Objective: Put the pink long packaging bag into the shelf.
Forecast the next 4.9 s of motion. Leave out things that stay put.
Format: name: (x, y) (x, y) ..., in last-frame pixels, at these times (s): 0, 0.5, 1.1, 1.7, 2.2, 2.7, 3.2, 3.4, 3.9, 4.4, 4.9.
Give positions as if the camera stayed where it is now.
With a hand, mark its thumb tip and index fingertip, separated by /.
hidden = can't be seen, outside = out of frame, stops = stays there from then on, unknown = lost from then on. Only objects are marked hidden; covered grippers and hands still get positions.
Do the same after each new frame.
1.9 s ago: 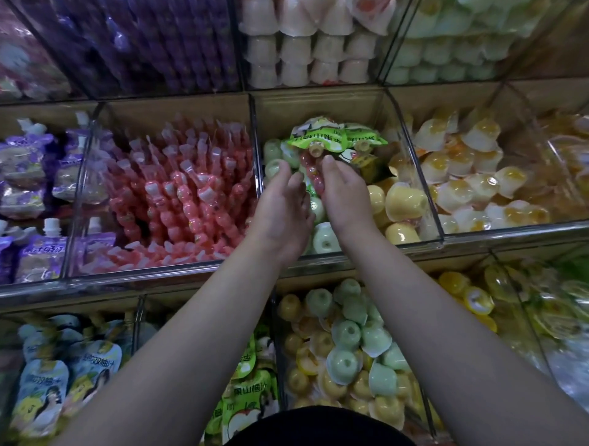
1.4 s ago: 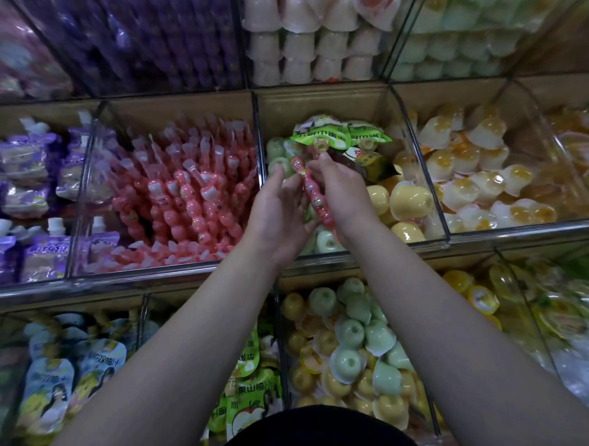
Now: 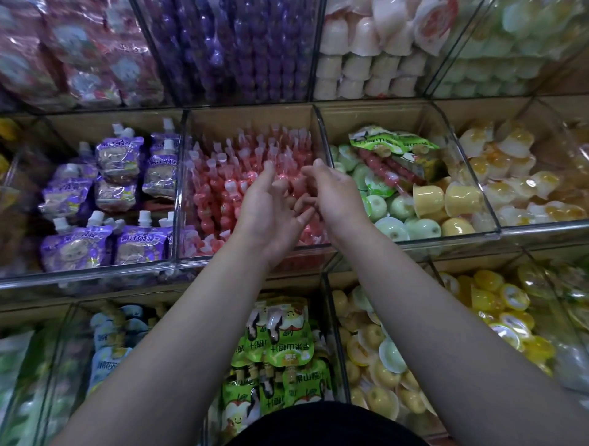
pink long jelly stick pack: (379, 169) (379, 169) (379, 169) (379, 169) (379, 169) (370, 172) (369, 166) (376, 159) (367, 136) (328, 178) (309, 192)
left hand: (276, 163)/(311, 174) (275, 162)/(299, 181) (280, 162)/(304, 174) (336, 154)/(350, 162) (362, 155)/(368, 164) (357, 161)/(389, 166) (345, 162)/(373, 160) (363, 171)/(380, 154) (339, 170)/(356, 137) (314, 180)/(327, 158) (304, 180)/(310, 169)
right hand: (314, 161)/(297, 173) (308, 171)/(293, 184) (319, 165)/(298, 172) (369, 152)/(346, 159) (406, 148)/(384, 153) (378, 155)/(366, 174) (373, 169)/(365, 154) (371, 164)/(369, 145) (358, 141)/(358, 121) (326, 155)/(326, 136) (310, 179)/(309, 157)

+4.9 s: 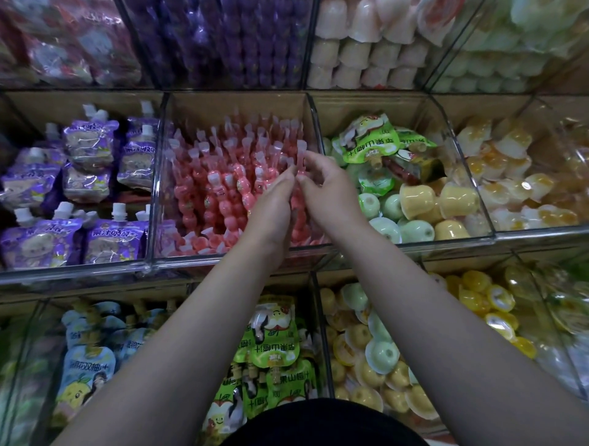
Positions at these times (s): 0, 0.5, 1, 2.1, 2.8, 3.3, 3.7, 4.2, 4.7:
green apple juice pouch: (370, 139) (370, 139) (369, 139) (353, 152) (365, 165) (342, 199) (308, 238) (277, 300) (249, 341)
left hand: (294, 176)/(301, 164) (311, 165)/(324, 154) (349, 158)/(354, 149) (356, 162)/(356, 147) (370, 198)/(337, 153) (331, 192)/(339, 180) (288, 225)/(294, 231) (250, 300)/(257, 301) (226, 331)/(232, 332)
right hand: (300, 175)/(300, 150) (325, 161)/(325, 147) (384, 147)/(385, 136) (388, 162)/(383, 160) (386, 150)/(383, 149) (356, 174)/(348, 177) (323, 215)/(314, 214) (284, 283)/(278, 280) (257, 323)/(254, 317)

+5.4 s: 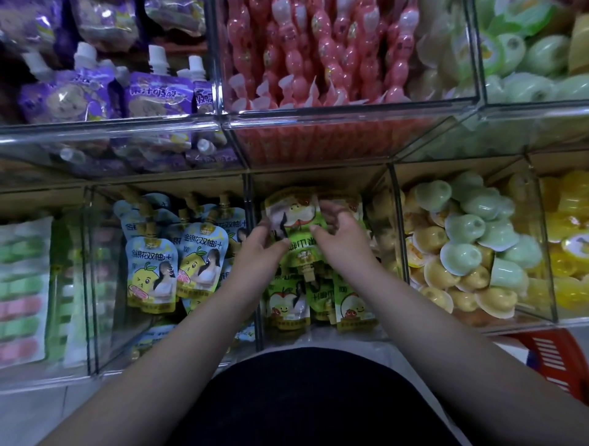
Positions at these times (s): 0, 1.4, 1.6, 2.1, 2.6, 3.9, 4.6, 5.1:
green apple juice pouch: (298, 230) (345, 232) stops
green apple juice pouch: outside outside outside outside outside outside outside (584, 46)
left hand: (289, 234)/(280, 214) (339, 191)/(341, 166) (366, 171)/(369, 144) (561, 28)/(521, 10) outside outside outside (543, 11)/(542, 9)
right hand: (309, 221)/(314, 201) (421, 177)/(382, 163) (469, 157)/(420, 144) outside outside outside outside outside

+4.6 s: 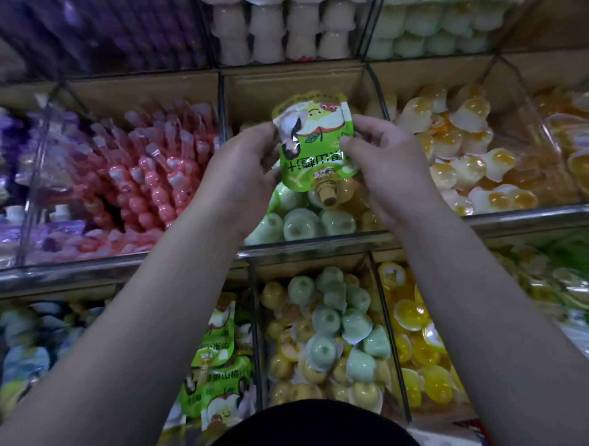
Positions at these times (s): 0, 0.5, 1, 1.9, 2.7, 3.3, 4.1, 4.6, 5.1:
green apple juice pouch: (316, 141) (251, 224) (181, 312) (159, 413) (170, 401) (172, 402) (180, 413) stops
left hand: (275, 133)/(288, 126) (198, 215)/(219, 204) (118, 305)/(151, 285) (135, 408)/(142, 411) (145, 405)/(167, 399) (147, 397)/(166, 388) (119, 367)/(158, 349) (114, 331)/(167, 308) (117, 268)/(183, 243)
right hand: (340, 143)/(340, 121) (269, 221)/(283, 195) (210, 312)/(210, 296) (186, 392)/(181, 396) (200, 395)/(201, 408) (207, 388)/(202, 395) (205, 354)/(186, 349) (212, 325)/(181, 315) (255, 271)/(210, 259)

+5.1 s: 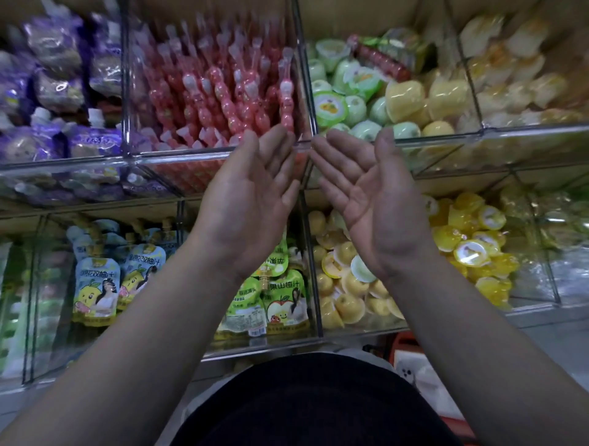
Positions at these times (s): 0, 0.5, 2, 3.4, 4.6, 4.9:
green apple juice pouch: (391, 51) (391, 51) (403, 36) (387, 28) (281, 111) (255, 156)
left hand: (251, 129)/(291, 123) (309, 68)/(339, 70) outside/(377, 11) (366, 7)/(390, 8) (238, 87)/(269, 77) (218, 129)/(253, 124)
right hand: (379, 131)/(323, 132) (434, 71)/(370, 78) outside (392, 26)/(398, 15) (299, 94)/(314, 77) (277, 137)/(285, 130)

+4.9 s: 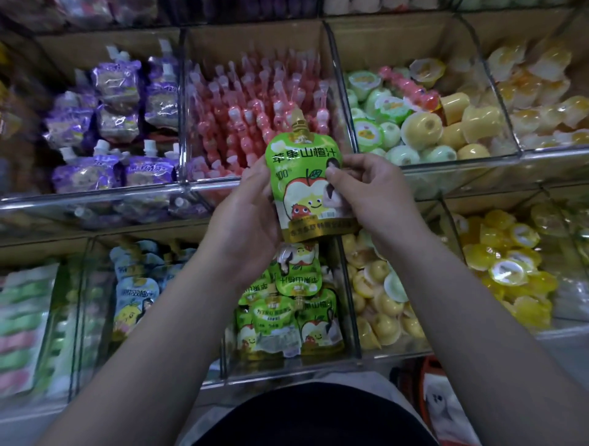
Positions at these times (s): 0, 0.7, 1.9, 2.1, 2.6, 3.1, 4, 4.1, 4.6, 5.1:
green apple juice pouch: (308, 184) (276, 271) (277, 321) (276, 322) (281, 332) (281, 332) (281, 332) (281, 332) (281, 332) hidden
left hand: (277, 161)/(305, 154) (250, 262)/(262, 237) (256, 305)/(257, 296) (252, 308)/(255, 295) (246, 288)/(256, 278) (255, 261)/(272, 251) (342, 145)/(364, 138) (351, 134)/(372, 128) (393, 86)/(404, 87) (416, 52)/(422, 59)
right hand: (326, 165)/(332, 159) (291, 258)/(300, 250) (290, 306)/(298, 296) (294, 307)/(298, 298) (296, 280)/(294, 271) (321, 255)/(306, 247) (448, 158)/(401, 152) (458, 148)/(413, 143) (511, 87)/(459, 87) (511, 28)/(466, 40)

